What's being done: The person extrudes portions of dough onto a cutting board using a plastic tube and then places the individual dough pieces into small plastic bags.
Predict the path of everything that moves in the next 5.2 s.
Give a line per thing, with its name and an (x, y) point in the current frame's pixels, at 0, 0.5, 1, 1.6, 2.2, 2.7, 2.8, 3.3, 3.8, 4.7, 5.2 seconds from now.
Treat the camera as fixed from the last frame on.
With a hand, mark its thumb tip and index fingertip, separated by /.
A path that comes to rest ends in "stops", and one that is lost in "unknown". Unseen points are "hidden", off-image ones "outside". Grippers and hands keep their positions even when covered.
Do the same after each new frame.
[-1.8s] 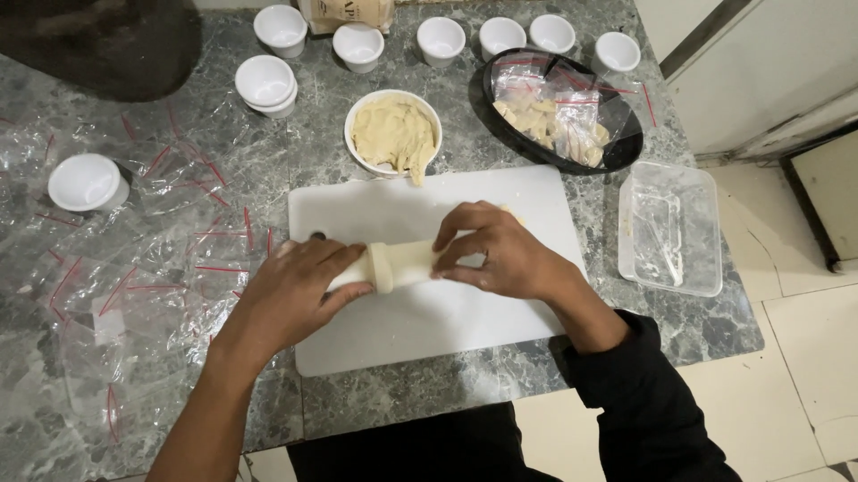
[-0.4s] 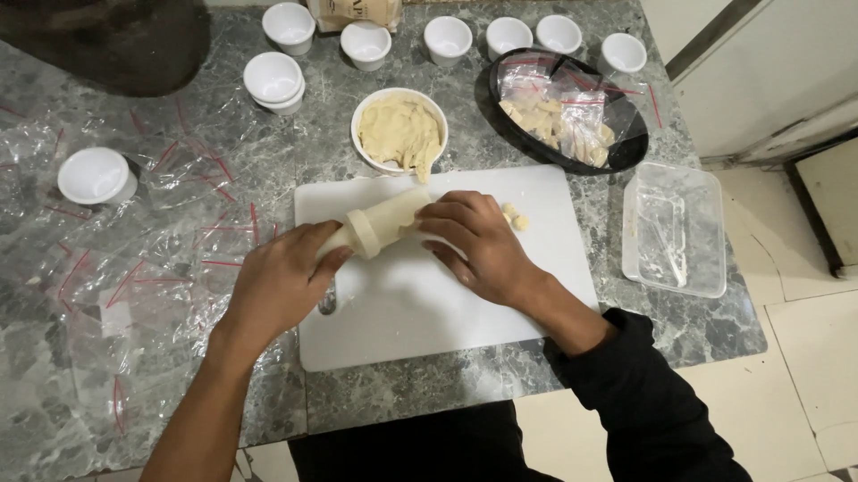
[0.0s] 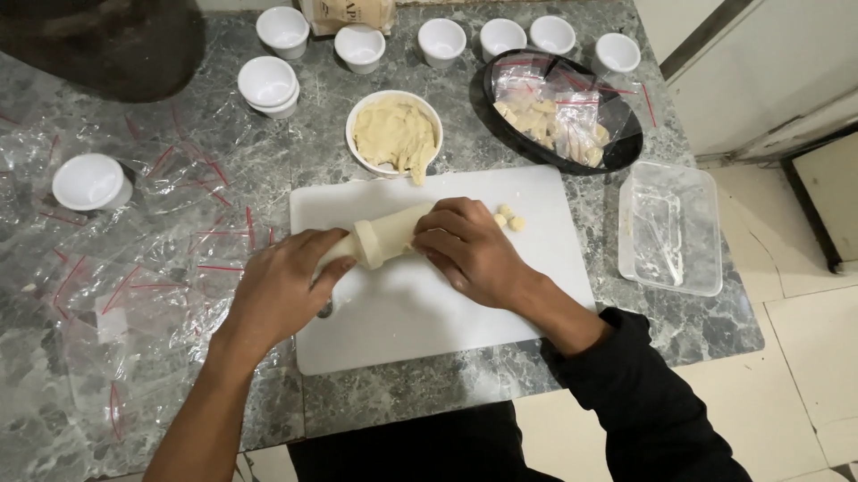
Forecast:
white plastic tube: (370, 242) (358, 232) (375, 247) (378, 271) (374, 247) (367, 237) (367, 243) (367, 239) (350, 228) (370, 263) (375, 284)
flat dough piece: hidden (416, 259) (418, 263) hidden hidden hidden hidden hidden (413, 273) (415, 278) hidden
left hand: (352, 256)/(349, 233) (338, 253)/(333, 228) (348, 270)/(350, 236) (360, 290)/(364, 248) (355, 272)/(349, 227) (341, 263)/(339, 232) (343, 263)/(342, 236) (344, 258)/(341, 234) (331, 249)/(325, 226) (350, 276)/(353, 248) (359, 304)/(366, 268)
right hand: (423, 248)/(415, 243) (423, 254)/(414, 250) (432, 237)/(422, 220) (425, 274)/(441, 270) (429, 237)/(423, 226) (435, 236)/(414, 218) (431, 240)/(412, 224) (424, 249)/(419, 247) (412, 261)/(407, 256) (423, 261)/(429, 248) (422, 295)/(438, 289)

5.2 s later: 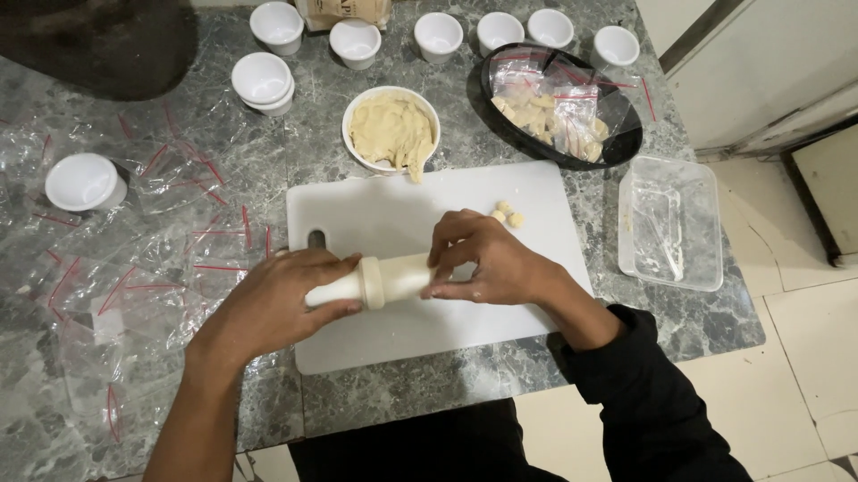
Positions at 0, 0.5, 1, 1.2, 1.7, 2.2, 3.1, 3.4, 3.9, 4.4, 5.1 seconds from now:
white plastic tube: (373, 283) (371, 274) (364, 240) (362, 239) (354, 232) (365, 246) (275, 208) (258, 199) stops
small clear zip bag with red strip: hidden hidden hidden hidden hidden hidden hidden hidden hidden (200, 148) (203, 120)
left hand: (357, 303)/(363, 266) (355, 296)/(350, 259) (343, 265)/(345, 224) (341, 265)/(339, 229) (333, 259)/(329, 228) (341, 266)/(343, 232) (259, 228)/(251, 224) (247, 219)/(240, 226) (216, 194)/(197, 196) (212, 146)/(185, 158) (150, 168)/(150, 141)
right hand: (420, 293)/(437, 287) (417, 287)/(438, 273) (433, 230)/(426, 225) (425, 244)/(410, 228) (412, 260)/(407, 256) (416, 252)/(411, 248) (411, 269)/(400, 266) (410, 269)/(401, 270) (416, 261)/(405, 259) (421, 254)/(408, 234) (427, 236)/(420, 215)

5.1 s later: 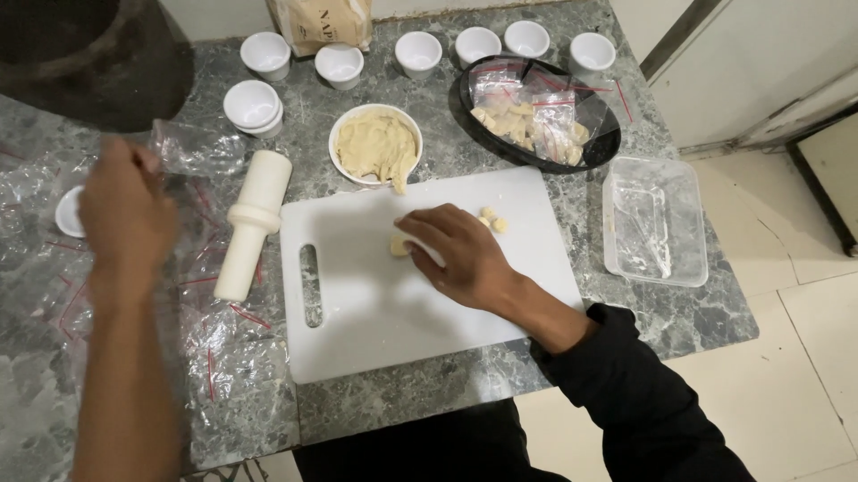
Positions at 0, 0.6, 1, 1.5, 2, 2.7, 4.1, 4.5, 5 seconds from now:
small clear zip bag with red strip: (196, 147) (397, 312) (399, 321) (380, 270) (376, 260) (385, 257) (369, 242) (382, 250) (370, 238)
left hand: (148, 195)/(147, 170) (360, 281)/(367, 282) (370, 285)/(373, 291) (393, 288)/(387, 282) (364, 260)/(365, 278) (374, 248)/(383, 279) (347, 238)/(366, 252) (361, 248)/(378, 263) (342, 235)/(364, 250)
right hand: (406, 245)/(398, 226) (399, 278)/(383, 270) (393, 297)/(387, 298) (395, 270)/(406, 261) (401, 257)/(397, 266) (396, 278)/(401, 273) (407, 257)/(403, 254) (418, 242)/(411, 243) (399, 263)/(399, 239)

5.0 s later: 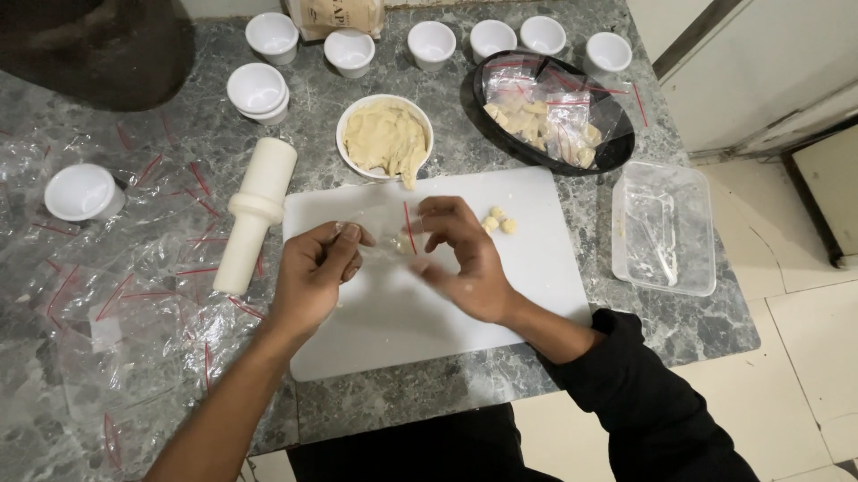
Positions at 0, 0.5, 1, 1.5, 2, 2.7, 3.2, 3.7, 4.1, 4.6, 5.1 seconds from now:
small clear zip bag with red strip: (381, 233) (381, 244) (377, 245) (372, 240) (386, 258) (387, 259) (384, 246) (381, 231) (381, 224) (378, 237) (382, 288)
left hand: (352, 229)/(374, 245) (351, 229)/(373, 248) (352, 231)/(370, 253) (387, 259)/(348, 199) (398, 259)/(391, 250) (394, 263)/(384, 256) (384, 258)/(374, 252) (384, 250)/(376, 247) (340, 222)/(333, 208) (344, 221)/(348, 225) (405, 315)/(408, 267)
right hand: (412, 261)/(412, 236) (402, 265)/(409, 258) (416, 261)/(410, 260) (404, 271)/(408, 262) (406, 265)/(409, 263) (411, 262)/(399, 264) (421, 256)/(412, 254) (412, 252)/(409, 244) (411, 253)/(413, 253) (412, 250)/(406, 253) (399, 286)/(407, 291)

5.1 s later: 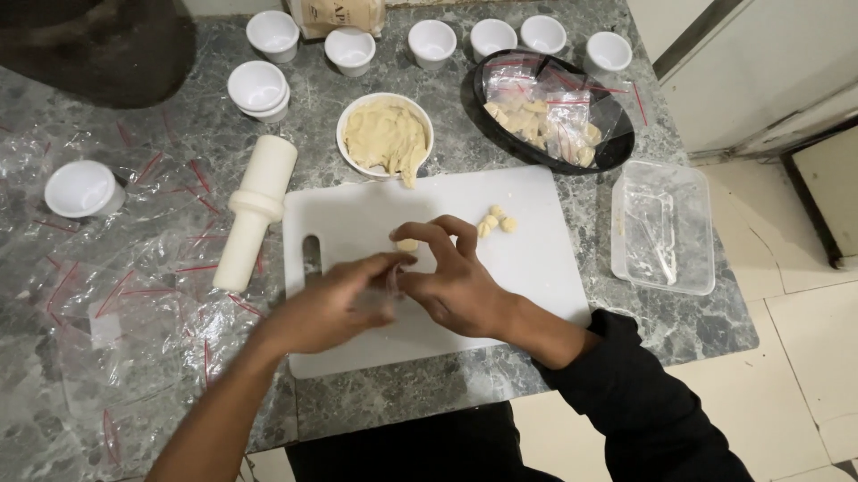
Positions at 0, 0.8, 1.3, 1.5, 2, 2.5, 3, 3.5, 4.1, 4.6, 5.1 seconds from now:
small clear zip bag with red strip: (382, 285) (386, 292) (410, 309) (409, 308) (404, 312) (407, 306) (387, 285) (384, 272) (393, 265) stops
left hand: (404, 312)/(408, 265) (410, 309)/(412, 268) (424, 338)/(416, 296) (432, 342)/(421, 286) (421, 352)/(417, 311) (425, 338)/(424, 291) (402, 326)/(396, 272) (396, 295)/(391, 257) (405, 282)/(391, 250) (406, 283)/(397, 248) (405, 283)/(392, 239)
right hand: (399, 283)/(407, 289) (385, 308)/(383, 305) (406, 369)/(416, 334) (396, 351)/(441, 330) (394, 397)/(356, 319) (402, 363)/(385, 304) (383, 327)/(373, 305) (386, 299)/(379, 285) (404, 278)/(399, 268) (405, 276)/(403, 270) (407, 270)/(397, 262)

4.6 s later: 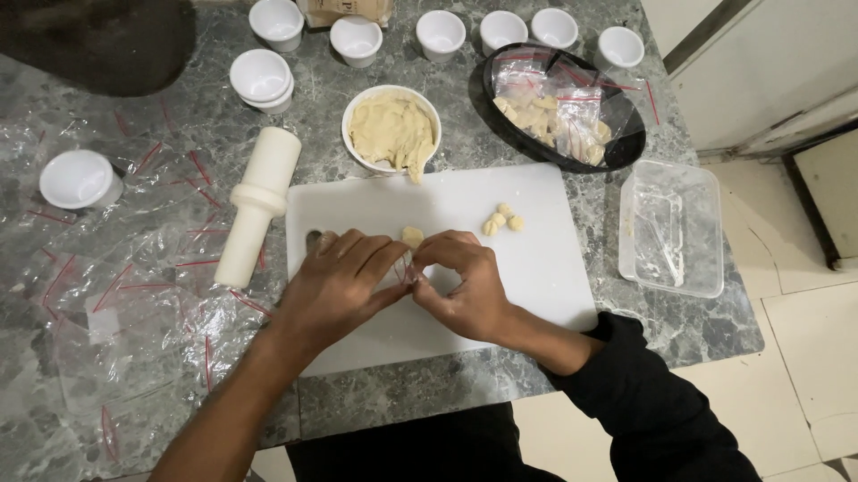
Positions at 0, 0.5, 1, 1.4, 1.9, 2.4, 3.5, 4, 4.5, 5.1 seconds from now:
flat dough piece: (412, 236) (412, 236) (412, 236) (412, 236) (412, 236) hidden (429, 256) (429, 267) hidden hidden
small clear zip bag with red strip: (404, 268) (399, 265) (405, 270) (407, 269) (396, 257) (387, 270) (409, 290) (418, 291) (409, 283) (402, 284)
left hand: (413, 282)/(404, 247) (412, 282)/(399, 238) (414, 283)/(410, 246) (410, 283)/(412, 248) (402, 272)/(399, 236) (395, 268)/(403, 280) (398, 257)/(445, 257) (409, 284)/(439, 259) (395, 259)/(441, 264) (421, 288)/(424, 309)
right hand: (412, 275)/(410, 269) (415, 269)/(405, 261) (405, 268)/(401, 263) (420, 262)/(407, 261) (422, 250)/(397, 247) (418, 253)/(405, 243) (442, 249)/(449, 231) (436, 268)/(432, 257) (416, 292)/(413, 280) (420, 276)/(413, 272)

